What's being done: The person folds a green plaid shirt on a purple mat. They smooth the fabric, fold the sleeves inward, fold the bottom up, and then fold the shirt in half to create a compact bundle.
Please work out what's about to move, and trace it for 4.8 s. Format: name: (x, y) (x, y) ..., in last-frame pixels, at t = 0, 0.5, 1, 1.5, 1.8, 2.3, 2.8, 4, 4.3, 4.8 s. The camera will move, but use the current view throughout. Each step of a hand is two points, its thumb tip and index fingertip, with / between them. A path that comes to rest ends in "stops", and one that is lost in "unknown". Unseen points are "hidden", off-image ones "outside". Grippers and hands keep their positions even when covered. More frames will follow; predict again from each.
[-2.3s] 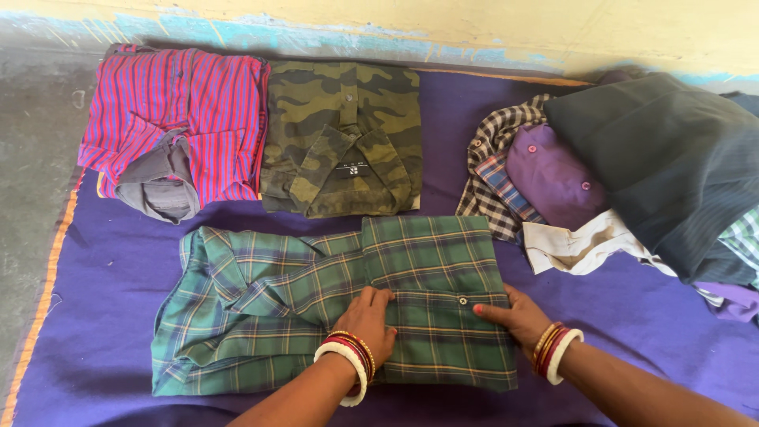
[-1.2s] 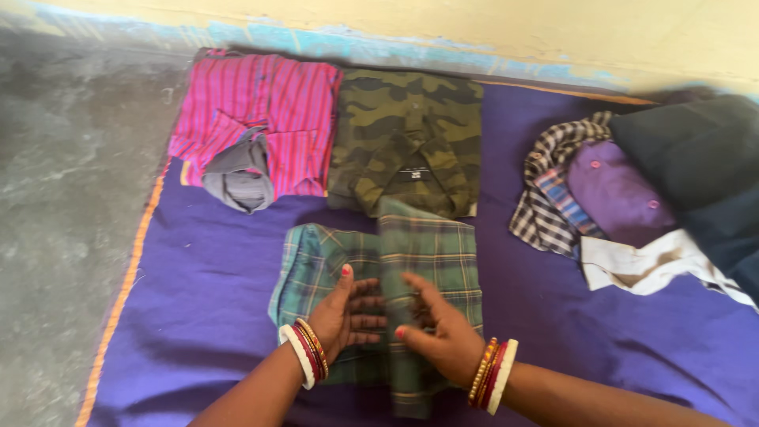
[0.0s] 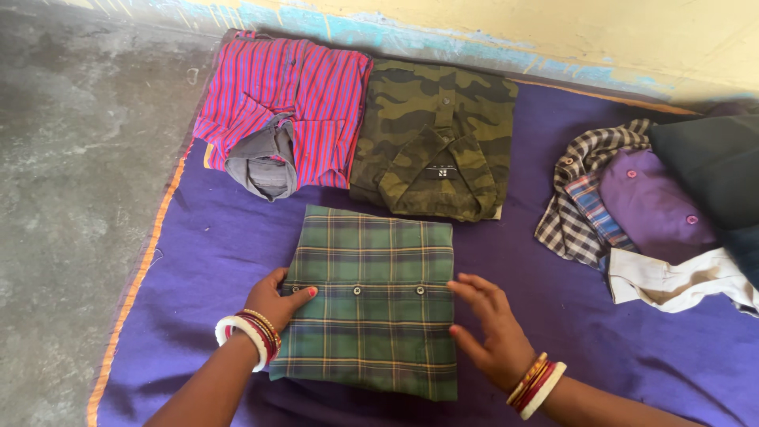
green plaid shirt: (370, 302) (377, 301) (373, 297) (514, 244) (486, 316) (489, 318) (492, 322) (486, 325) (483, 325) (473, 323)
left hand: (314, 290)/(305, 274) (319, 296)/(288, 266) (333, 294)/(327, 276) (479, 339)/(494, 304) (468, 416)/(480, 384) (430, 320)/(421, 269) (479, 317)/(492, 292) (564, 361)/(556, 351) (547, 330)/(565, 307) (540, 281)/(548, 273)
right hand: (457, 330)/(454, 287) (433, 363)/(408, 317) (446, 358)/(413, 315) (513, 310)/(493, 288) (560, 315)/(546, 316) (559, 307)/(558, 300) (559, 322)/(565, 307) (586, 285)/(581, 294) (550, 319)/(550, 309) (555, 324)/(556, 338)

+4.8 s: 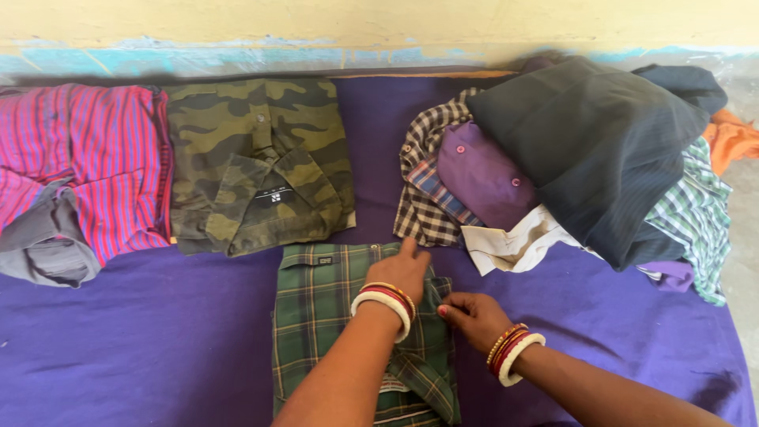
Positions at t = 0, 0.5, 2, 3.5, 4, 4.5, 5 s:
left hand: (413, 274)/(421, 263) (406, 262)/(412, 238) (405, 350)/(408, 304) (400, 348)/(405, 305) (340, 324)/(299, 269) (319, 329)/(289, 320) (322, 369)/(322, 333)
right hand: (441, 309)/(446, 322) (447, 307)/(453, 279) (426, 265)/(432, 259) (444, 247)/(453, 228) (425, 312)/(448, 251) (427, 339)/(442, 311) (417, 360)/(432, 298)

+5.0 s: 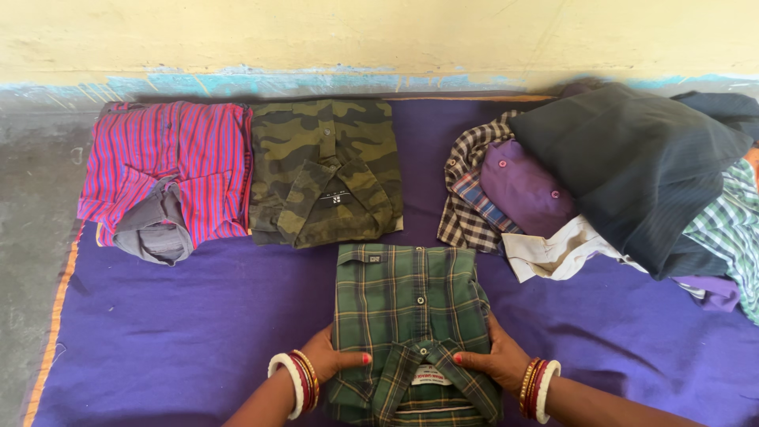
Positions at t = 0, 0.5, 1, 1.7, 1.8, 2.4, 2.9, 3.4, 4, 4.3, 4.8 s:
green plaid shirt: (413, 334) (410, 329) (353, 261) (330, 173) (329, 172) (330, 174) (329, 183) (329, 177) stops
dark pinstriped garment: (629, 166) (629, 166) (629, 166) (629, 166) (629, 166) (629, 166) (629, 166) (629, 166) (629, 166) (629, 166) (594, 164)
left hand: (367, 358)/(366, 328) (358, 363)/(356, 314) (293, 309)/(296, 252) (281, 215)/(263, 183) (283, 214)/(260, 182) (339, 163)/(316, 128) (337, 168)/(313, 136) (325, 211)/(293, 183) (508, 236)/(477, 189) (609, 233)/(568, 195) (605, 191)/(540, 165)
right hand: (455, 356)/(469, 302) (467, 354)/(469, 300) (421, 286)/(424, 238) (385, 198)/(400, 161) (381, 197)/(398, 159) (336, 154)/(346, 121) (338, 157)/(353, 123) (370, 205)/(379, 173) (551, 209)/(559, 164) (571, 201)/(628, 168) (576, 223)/(559, 198)

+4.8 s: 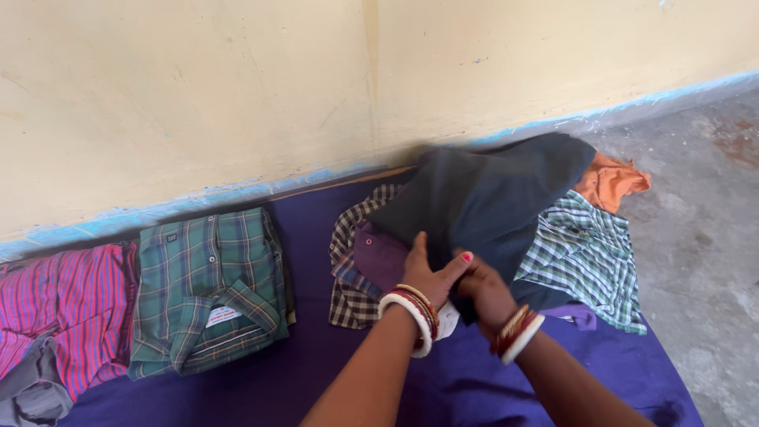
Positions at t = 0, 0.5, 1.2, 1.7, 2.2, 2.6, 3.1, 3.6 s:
dark pinstriped garment: (486, 213) (471, 260) (474, 277) (458, 272) (446, 280) (409, 336) (416, 344) (426, 340)
green and white checked shirt: (584, 255) (584, 255) (584, 255) (584, 255) (584, 255) (584, 255) (546, 269) (530, 254)
left hand: (465, 259)/(417, 236) (395, 333)/(402, 309) (397, 322)/(377, 289) (383, 365)/(379, 337) (391, 320)/(381, 295) (351, 392)/(349, 384) (345, 398)/(339, 382) (418, 380)/(389, 305)
right hand: (458, 287)/(443, 262) (481, 291)/(491, 270) (423, 416)/(402, 401) (517, 246)/(530, 244) (413, 419)/(410, 419) (456, 317)/(465, 260) (520, 296)/(512, 254) (553, 246)/(587, 211)

